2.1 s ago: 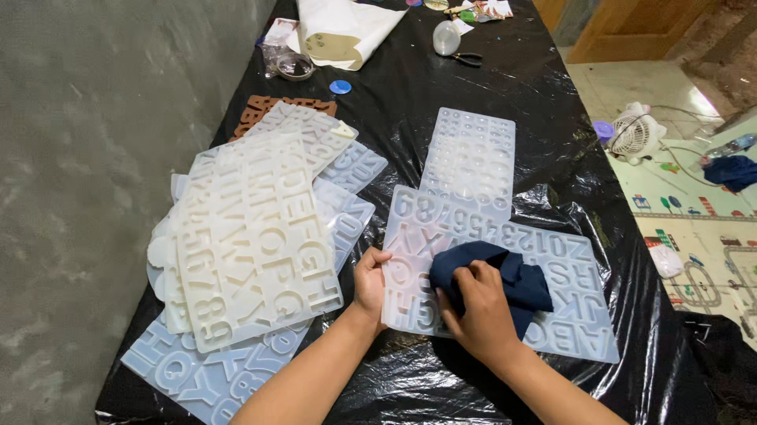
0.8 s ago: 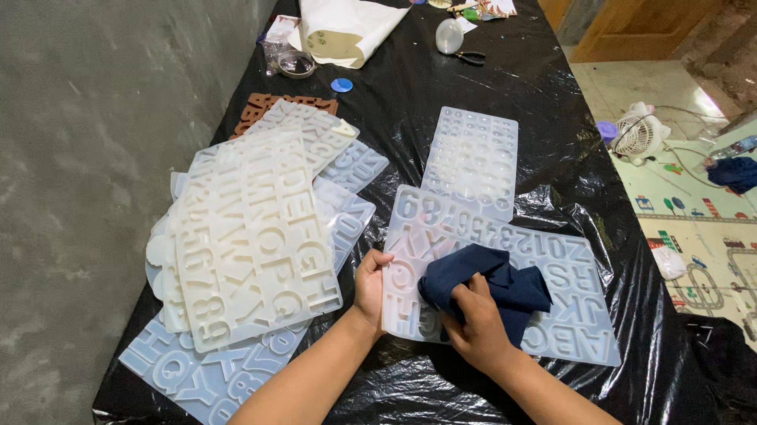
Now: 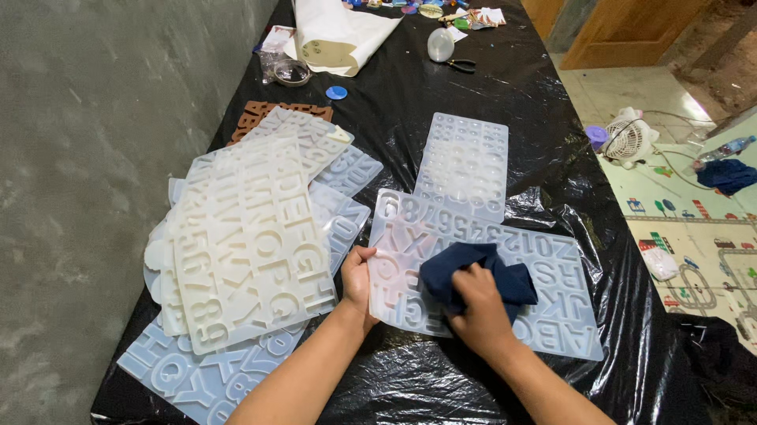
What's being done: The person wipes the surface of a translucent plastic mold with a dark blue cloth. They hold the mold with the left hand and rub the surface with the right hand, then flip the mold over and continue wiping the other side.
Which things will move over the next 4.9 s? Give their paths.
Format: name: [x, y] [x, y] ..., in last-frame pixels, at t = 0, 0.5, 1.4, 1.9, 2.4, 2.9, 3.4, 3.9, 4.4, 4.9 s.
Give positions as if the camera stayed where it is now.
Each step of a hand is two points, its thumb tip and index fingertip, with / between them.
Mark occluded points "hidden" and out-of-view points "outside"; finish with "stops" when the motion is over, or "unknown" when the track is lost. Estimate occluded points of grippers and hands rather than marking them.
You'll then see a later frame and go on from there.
dark blue cloth: [477, 275] [489, 265] [491, 270] [490, 272] [492, 275] [499, 271] [596, 295] [521, 291] [524, 289] [531, 283]
left hand: [374, 250]/[408, 241] [377, 249]/[406, 236] [378, 253]/[408, 237] [377, 251]/[406, 232] [375, 251]/[406, 240] [382, 252]/[409, 239] [378, 243]/[409, 229] [376, 243]/[408, 232] [376, 242]/[408, 231] [384, 238]/[408, 229]
right hand: [451, 308]/[456, 297] [476, 279]/[475, 267] [479, 311]/[462, 295] [466, 297]/[451, 275] [448, 313]/[456, 305] [464, 281]/[472, 286] [651, 296]/[696, 297] [464, 315]/[469, 307] [460, 318]/[473, 317] [471, 285]/[479, 279]

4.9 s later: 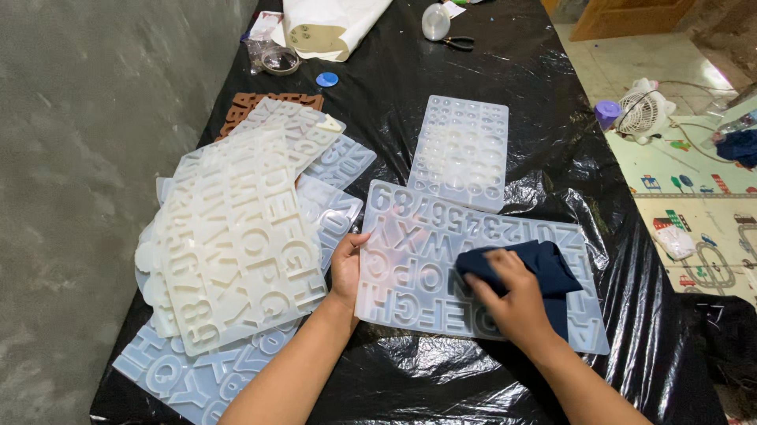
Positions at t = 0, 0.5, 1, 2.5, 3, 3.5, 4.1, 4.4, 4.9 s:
translucent alphabet and number mold: [479, 269] [481, 272] [480, 269] [465, 261] [464, 265] stops
dark blue cloth: [529, 275] [533, 281] [532, 282] [536, 272] [538, 276] [540, 273] [551, 275] stops
left hand: [374, 233]/[400, 221] [367, 241]/[396, 230] [366, 239]/[395, 228] [356, 233]/[376, 213] [355, 238]/[368, 222] [354, 237]/[372, 216] stops
right hand: [467, 278]/[475, 272] [459, 302]/[473, 291] [463, 296]/[478, 289] [472, 286]/[475, 273] [475, 304]/[485, 298] [479, 301]/[474, 286] [489, 284]/[497, 280] [499, 280]/[505, 288] [490, 295]/[494, 278]

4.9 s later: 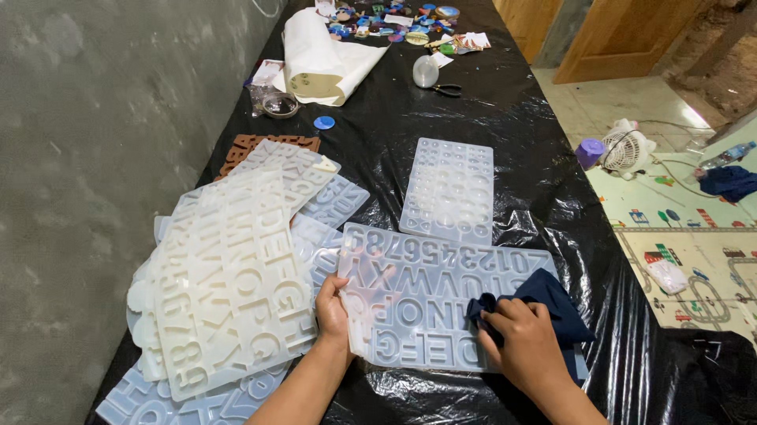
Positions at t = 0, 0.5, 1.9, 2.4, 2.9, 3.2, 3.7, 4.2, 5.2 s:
dark blue cloth: [543, 309] [553, 304] [560, 309] [564, 311] [568, 309] [570, 310] [575, 341] [628, 350] [623, 350]
left hand: [347, 280]/[365, 252] [349, 277]/[366, 259] [349, 279]/[364, 259] [349, 280]/[365, 261] [350, 280]/[366, 254] [352, 279]/[367, 255] [359, 269]/[369, 256] [357, 275]/[368, 262] [358, 267]/[374, 254]
right hand: [480, 333]/[483, 316] [521, 300]/[519, 305] [499, 322]/[497, 306] [504, 311]/[518, 320] [519, 305]/[528, 326] [504, 313]/[518, 318] [582, 287]/[582, 295] [546, 309]/[545, 296] [547, 318]/[547, 314]

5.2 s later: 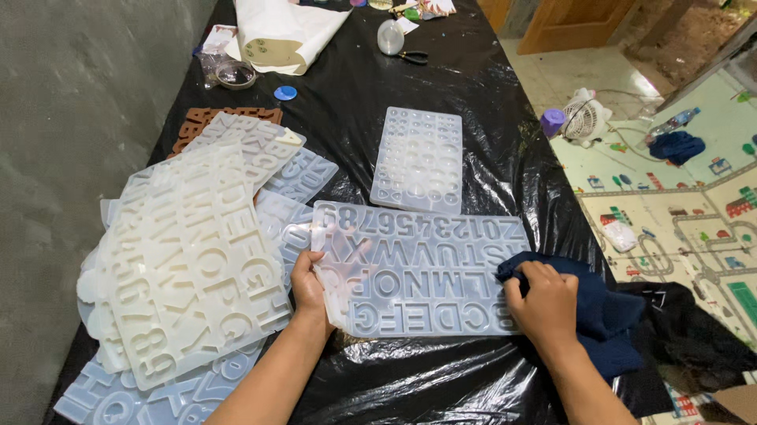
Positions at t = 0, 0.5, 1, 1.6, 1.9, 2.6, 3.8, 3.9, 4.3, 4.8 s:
dark blue cloth: [585, 305] [589, 310] [594, 311] [583, 304] [579, 306] [602, 308] [605, 311] [607, 320] [606, 322] [503, 324]
left hand: [328, 242]/[345, 228] [324, 256]/[337, 229] [322, 256]/[340, 236] [319, 257]/[337, 231] [318, 257]/[332, 229] [321, 256]/[339, 229] [327, 244]/[338, 236] [326, 247]/[336, 239] [327, 237]/[342, 227] [321, 243]/[355, 232]
right hand: [516, 281]/[516, 278] [513, 285]/[523, 295] [522, 279]/[525, 282] [497, 302]/[511, 309] [498, 301]/[503, 303] [525, 295]/[522, 271] [537, 280]/[533, 269] [536, 279]/[535, 272] [533, 280]/[540, 267] [461, 303]/[446, 281]

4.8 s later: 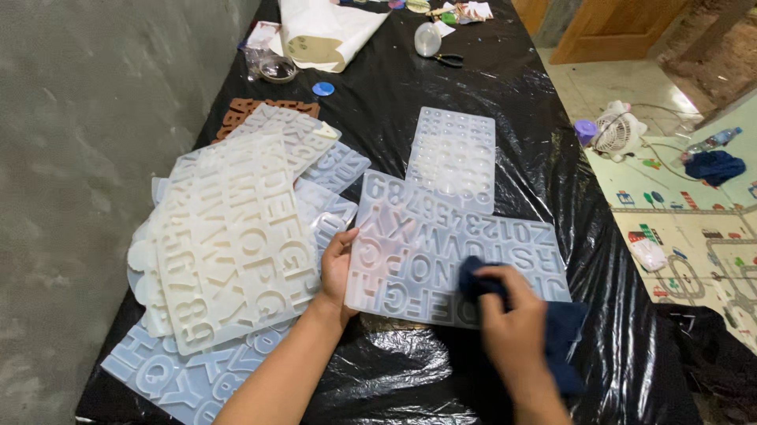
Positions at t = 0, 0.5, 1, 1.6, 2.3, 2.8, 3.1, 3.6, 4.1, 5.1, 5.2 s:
dark blue cloth: [532, 321] [434, 307] [436, 330] [438, 338] [441, 334] [440, 336] [447, 338] [451, 338] [450, 341] [473, 333] [475, 333]
left hand: [357, 231]/[389, 223] [359, 235]/[369, 248] [359, 237]/[388, 230] [360, 234]/[388, 231] [358, 233]/[390, 225] [362, 234]/[386, 231] [360, 234]/[385, 226] [355, 232]/[384, 222] [353, 234]/[381, 224] [358, 241]/[394, 230] [354, 241]/[390, 228]
right hand: [491, 298]/[477, 276] [372, 304]/[363, 276] [378, 311]/[363, 296] [391, 309]/[383, 297] [379, 302]/[367, 301] [384, 310]/[371, 311] [393, 308]/[379, 301] [407, 299]/[397, 279] [385, 312]/[383, 318] [399, 307]/[396, 297] [407, 310]/[401, 294]

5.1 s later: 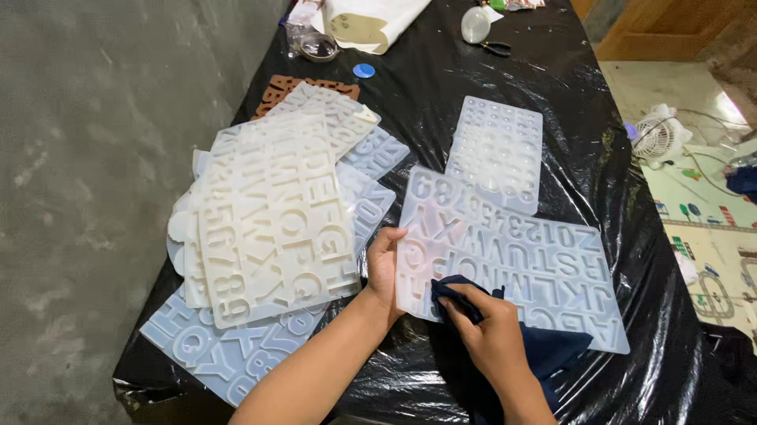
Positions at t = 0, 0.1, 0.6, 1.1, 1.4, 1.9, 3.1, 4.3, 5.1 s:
dark blue cloth: [520, 339] [522, 339] [525, 345] [526, 348] [526, 348] [520, 348] [550, 360] stops
left hand: [405, 232]/[441, 224] [400, 233]/[437, 222] [403, 230]/[438, 224] [401, 235]/[430, 225] [401, 235]/[433, 224] [402, 231]/[436, 222] [404, 231]/[436, 219] [399, 229]/[426, 219] [400, 227]/[432, 217]
right hand: [442, 304]/[440, 293] [449, 307]/[444, 290] [443, 304]/[441, 291] [449, 309]/[449, 312] [443, 314]/[448, 322] [438, 320]/[435, 309] [463, 320]/[472, 320] [463, 318]/[475, 326] [449, 324]/[458, 321]

